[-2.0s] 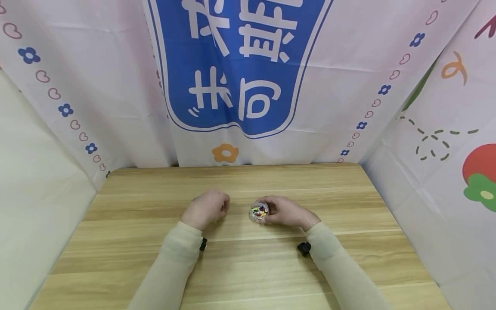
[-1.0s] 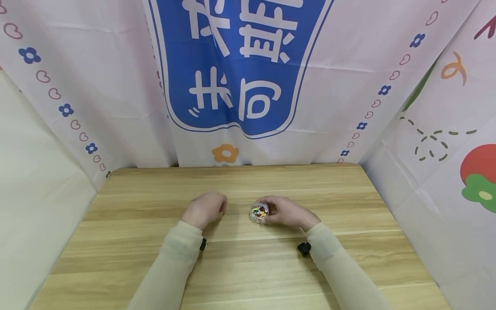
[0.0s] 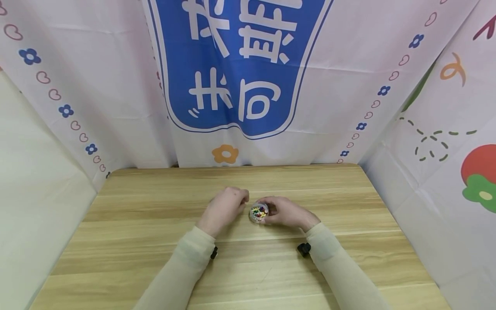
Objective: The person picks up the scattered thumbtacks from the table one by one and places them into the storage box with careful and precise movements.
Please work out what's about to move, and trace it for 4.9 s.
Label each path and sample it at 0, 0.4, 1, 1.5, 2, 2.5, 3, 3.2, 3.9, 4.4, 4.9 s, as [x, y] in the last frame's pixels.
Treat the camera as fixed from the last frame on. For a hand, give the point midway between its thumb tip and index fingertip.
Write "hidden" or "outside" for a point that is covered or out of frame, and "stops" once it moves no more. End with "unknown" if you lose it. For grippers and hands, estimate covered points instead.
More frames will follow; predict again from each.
black thumbtack: hidden [206, 220] [206, 220] [206, 220] [206, 220] [207, 219] [207, 218] [213, 215] [229, 207] [241, 201] hidden

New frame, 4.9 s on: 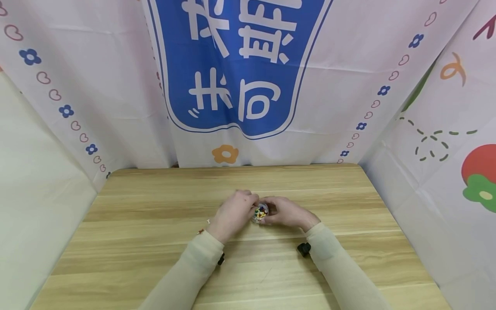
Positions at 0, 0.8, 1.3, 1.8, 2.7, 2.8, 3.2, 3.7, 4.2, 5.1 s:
white thumbtack: [208, 222] hidden hidden hidden hidden hidden hidden [243, 203] hidden hidden
left hand: [250, 207] [242, 204] [223, 206] [205, 218] [207, 212] [210, 210] [222, 205] [235, 205] [248, 209] [237, 213]

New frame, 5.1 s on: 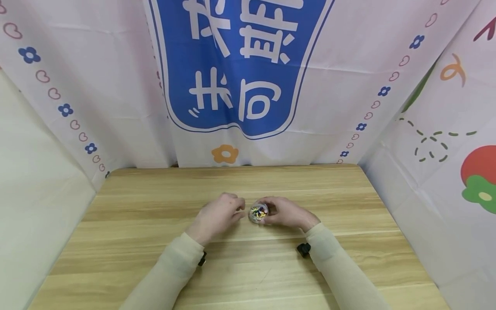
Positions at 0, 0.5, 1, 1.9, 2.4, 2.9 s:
left hand: [237, 213] [219, 219] [204, 227] [197, 229] [214, 221] unknown

